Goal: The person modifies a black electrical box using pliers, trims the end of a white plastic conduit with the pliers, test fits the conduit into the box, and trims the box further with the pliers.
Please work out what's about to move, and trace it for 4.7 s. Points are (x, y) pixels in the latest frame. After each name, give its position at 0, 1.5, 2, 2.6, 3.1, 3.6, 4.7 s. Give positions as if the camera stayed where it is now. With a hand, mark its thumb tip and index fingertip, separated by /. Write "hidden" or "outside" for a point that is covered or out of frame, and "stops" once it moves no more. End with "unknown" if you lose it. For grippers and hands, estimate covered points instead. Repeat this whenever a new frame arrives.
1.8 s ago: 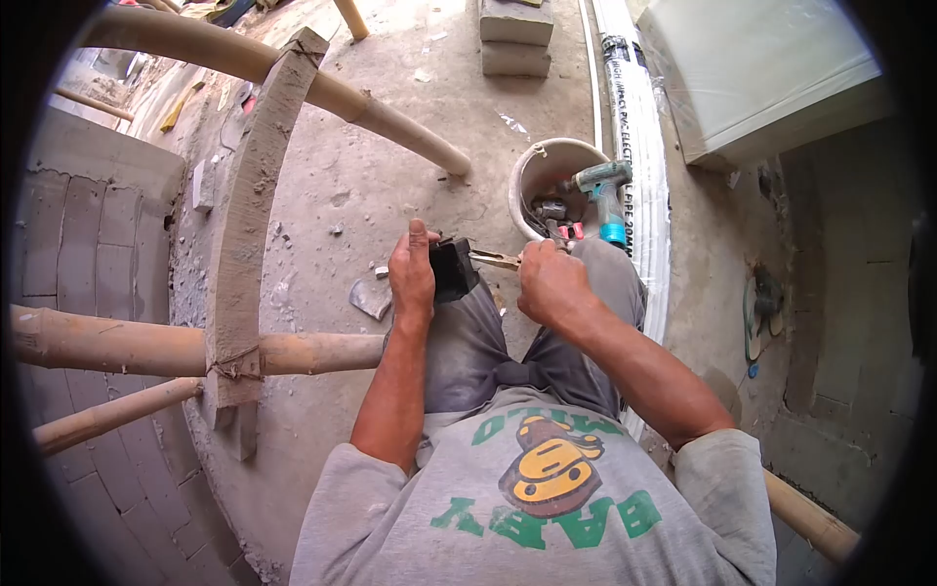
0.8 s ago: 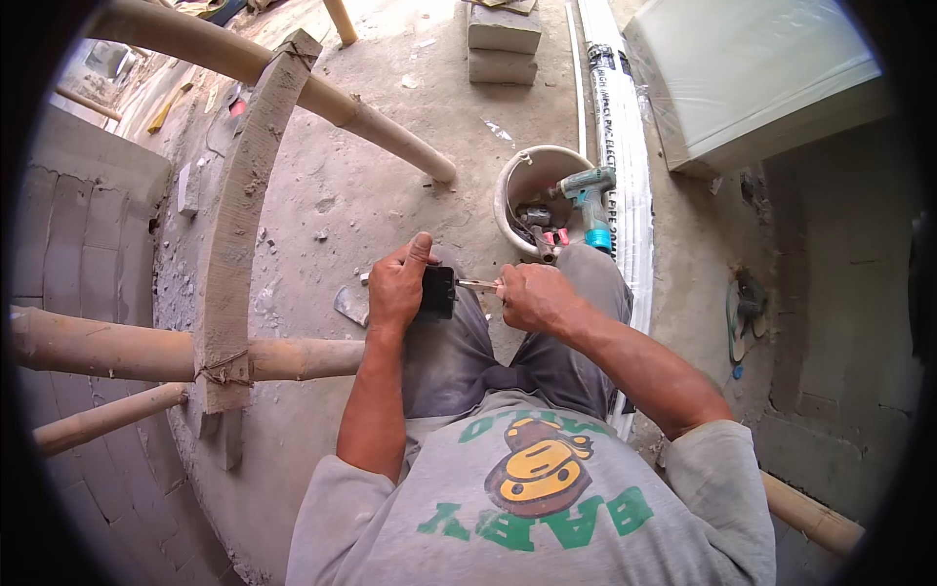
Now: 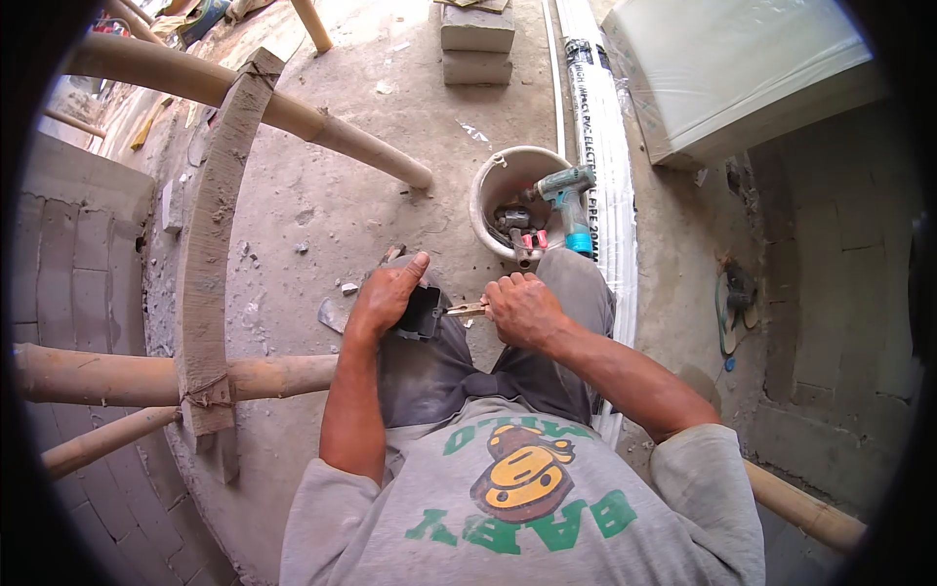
black electrical box: (420, 312) (405, 323) (402, 330) (407, 344) (408, 339) (378, 311) (367, 307)
long-nose pliers: (480, 308) (455, 354) (449, 367) (445, 383) (453, 378) (419, 347) (403, 348)
left hand: (424, 255)/(416, 292) (395, 257)/(425, 300) (395, 265)/(427, 310) (426, 293)/(442, 326) (421, 278)/(438, 317) (381, 246)/(402, 293) (338, 286)/(367, 278)
right hand: (486, 311)/(497, 299) (476, 391)/(478, 396) (471, 404)/(473, 405) (446, 416)/(460, 425) (447, 407)/(464, 413) (418, 377)/(445, 391) (395, 376)/(411, 379)

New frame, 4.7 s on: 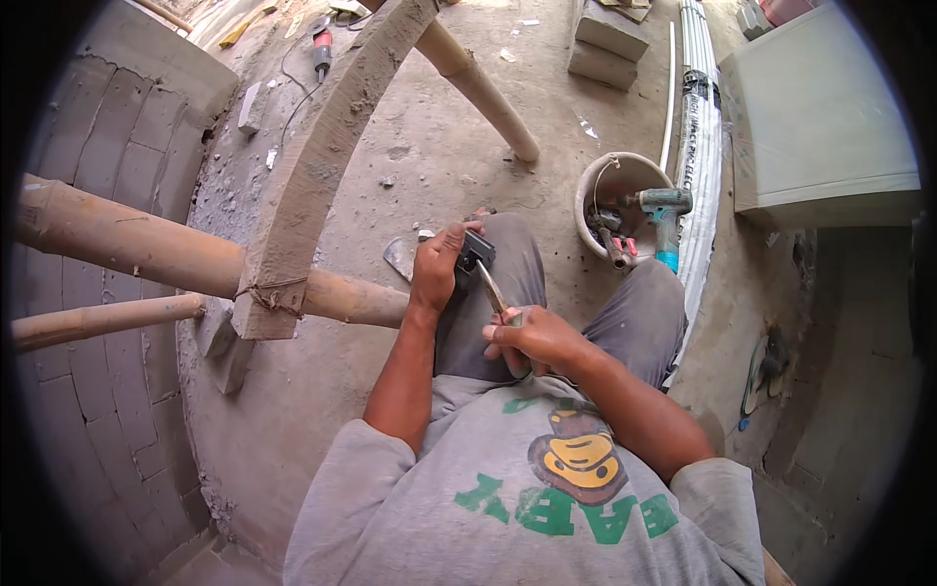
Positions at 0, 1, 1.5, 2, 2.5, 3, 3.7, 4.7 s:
black electrical box: (473, 255) (497, 256) (493, 258) (503, 255) (511, 262) (499, 269) (523, 284) (507, 266)
long-nose pliers: (501, 306) (542, 289) (529, 299) (524, 303) (533, 306) (524, 316) (553, 333) (519, 328)
left hand: (456, 224)/(477, 227) (486, 206)/(502, 237) (472, 205)/(502, 236) (499, 215)/(510, 240) (531, 243)/(516, 252) (502, 256)/(483, 247) (517, 268)/(501, 276) (490, 245)/(489, 255)
right hand: (487, 331)/(497, 339) (565, 312)/(547, 304) (550, 336)/(546, 331) (536, 343)/(531, 336) (541, 343)/(540, 333) (527, 356)/(527, 339) (551, 372)/(546, 361) (518, 357)/(502, 358)

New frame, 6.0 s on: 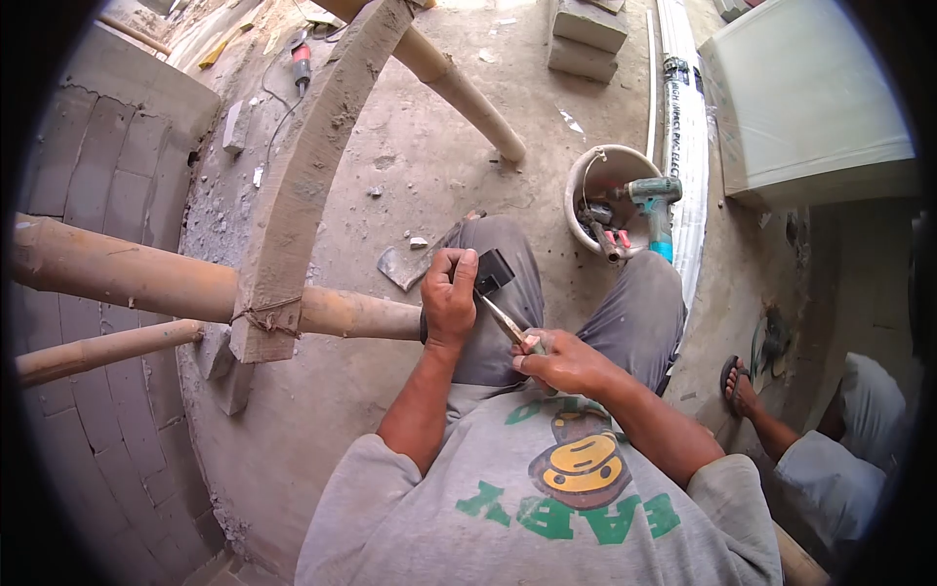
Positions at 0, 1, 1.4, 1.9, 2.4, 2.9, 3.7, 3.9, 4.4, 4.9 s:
black electrical box: (490, 271) (495, 265) (502, 268) (505, 259) (501, 258) (509, 264) stops
long-nose pliers: (517, 335) (515, 323) (520, 325) (530, 312) (529, 316) (557, 291) (528, 325) stops
left hand: (471, 254)/(472, 265) (475, 245)/(477, 260) (483, 247)/(482, 264) (487, 238)/(486, 256) (480, 240)/(480, 259) (495, 240)/(488, 255) stops
right hand: (517, 361)/(518, 358) (518, 345)/(501, 346) (521, 348)/(511, 345) (533, 337)/(540, 322) (526, 351)/(527, 345) (575, 320)/(576, 301) (535, 350)/(524, 347) (537, 348)/(525, 344) (533, 342)/(521, 341) (532, 350)/(528, 342)

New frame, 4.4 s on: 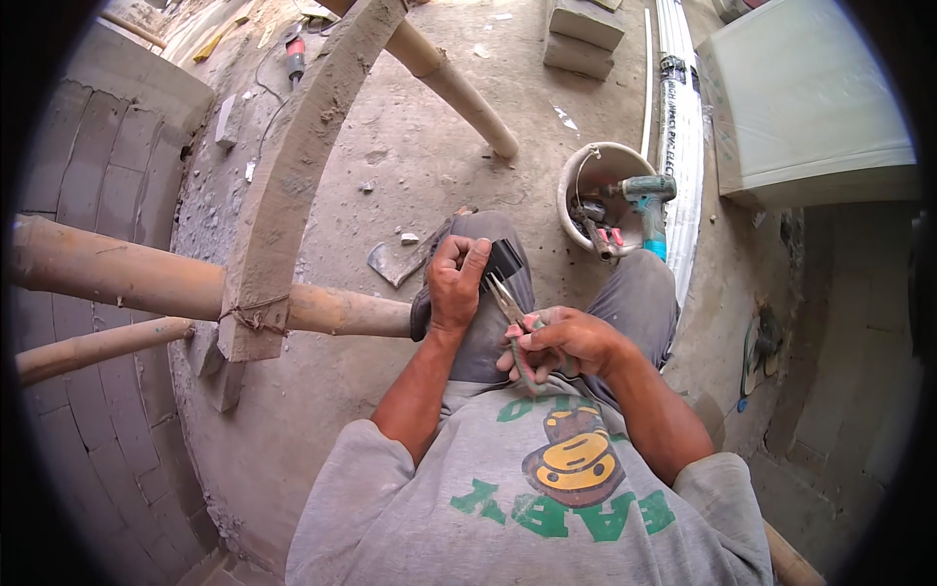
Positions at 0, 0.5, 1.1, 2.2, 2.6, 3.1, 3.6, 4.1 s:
black electrical box: (499, 261) (499, 264) (503, 265) (504, 261) (500, 264) (482, 249) (498, 251) (504, 253)
long-nose pliers: (520, 322) (520, 321) (526, 324) (548, 303) (553, 305) (552, 306) (567, 262) (565, 266)
left hand: (482, 240)/(479, 256) (484, 243)/(481, 258) (487, 245)/(482, 260) (488, 239)/(483, 255) (492, 255)/(486, 259) (484, 265)/(479, 247) (507, 274)/(494, 272) (508, 273)/(495, 273)
right hand: (523, 341)/(511, 340) (522, 349)/(518, 340) (528, 346)/(521, 342) (551, 326)/(557, 317) (562, 332)/(563, 325) (565, 333)/(555, 303) (585, 272)/(583, 226) (592, 280)/(579, 246)

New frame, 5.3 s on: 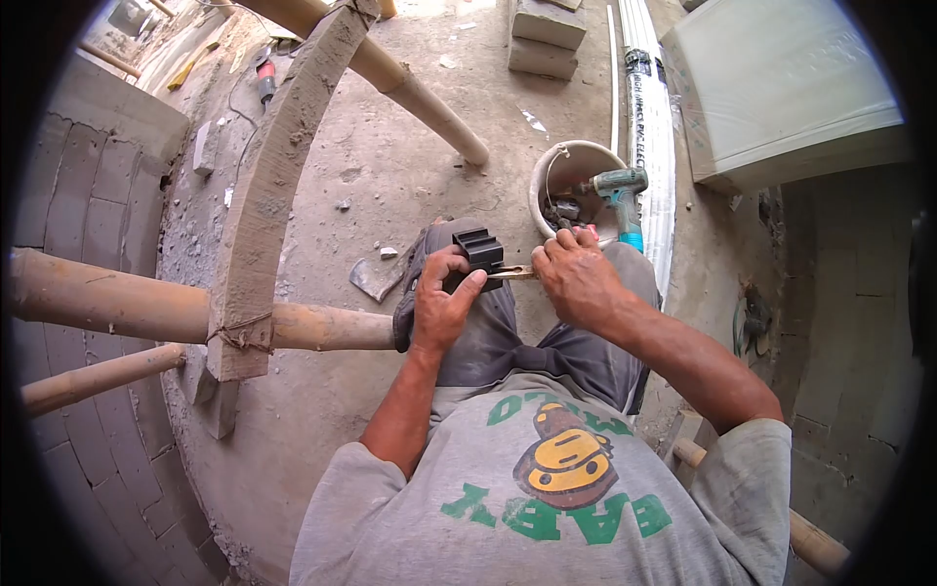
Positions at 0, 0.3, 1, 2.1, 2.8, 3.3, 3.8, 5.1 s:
black electrical box: (476, 258) (472, 256) (471, 263) (465, 254) (484, 267) (480, 271) (516, 255) (569, 311)
long-nose pliers: (530, 271) (529, 269) (520, 274) (555, 272) (543, 284) (531, 288) (574, 285) (632, 355)
left hand: (481, 276)/(466, 271) (483, 258)/(452, 243) (476, 252)/(468, 238) (455, 226)/(465, 226) (483, 243)/(484, 238) (492, 249)/(487, 243) (536, 237)/(518, 231) (588, 303)/(566, 291)
right hand: (551, 276)/(547, 262) (550, 280)/(541, 263) (549, 296)/(538, 272) (565, 293)/(561, 279) (554, 312)/(547, 290) (547, 310)/(541, 289) (577, 302)/(576, 287) (617, 351)/(614, 346)

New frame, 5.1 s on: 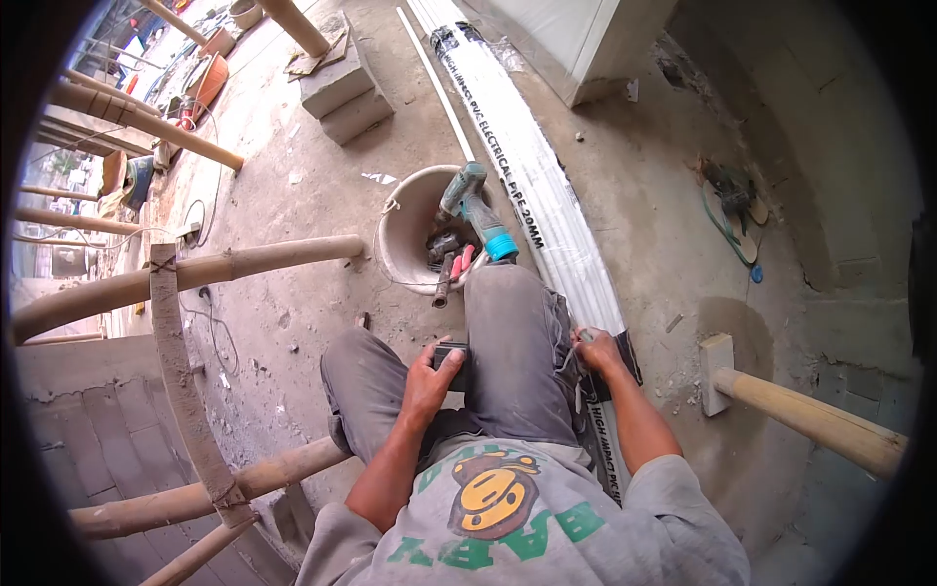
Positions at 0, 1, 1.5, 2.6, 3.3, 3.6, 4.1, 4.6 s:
black electrical box: (452, 365) (396, 329) (348, 342) (400, 360) (455, 350) (440, 370) (451, 378) (445, 388)
long-nose pliers: (577, 349) (570, 329) (567, 319) (567, 319) (567, 319) (564, 319) (571, 316) (498, 315)
white plastic conduit: (447, 105) (520, 206) (551, 232) (548, 363) (523, 397) (489, 399) (522, 387) (526, 361)
left hand: (457, 352)/(449, 342) (376, 313)/(398, 318) (320, 330)/(339, 328) (385, 331)/(399, 327) (460, 307)/(467, 313) (447, 327)/(445, 335) (462, 334)/(472, 340) (454, 353)/(467, 345)
right hand: (575, 342)/(572, 336) (525, 266)/(530, 270) (609, 418)/(617, 411) (571, 437)/(581, 426) (589, 378)/(581, 372) (548, 321)/(559, 341) (571, 327)/(574, 329) (514, 331)/(515, 316)

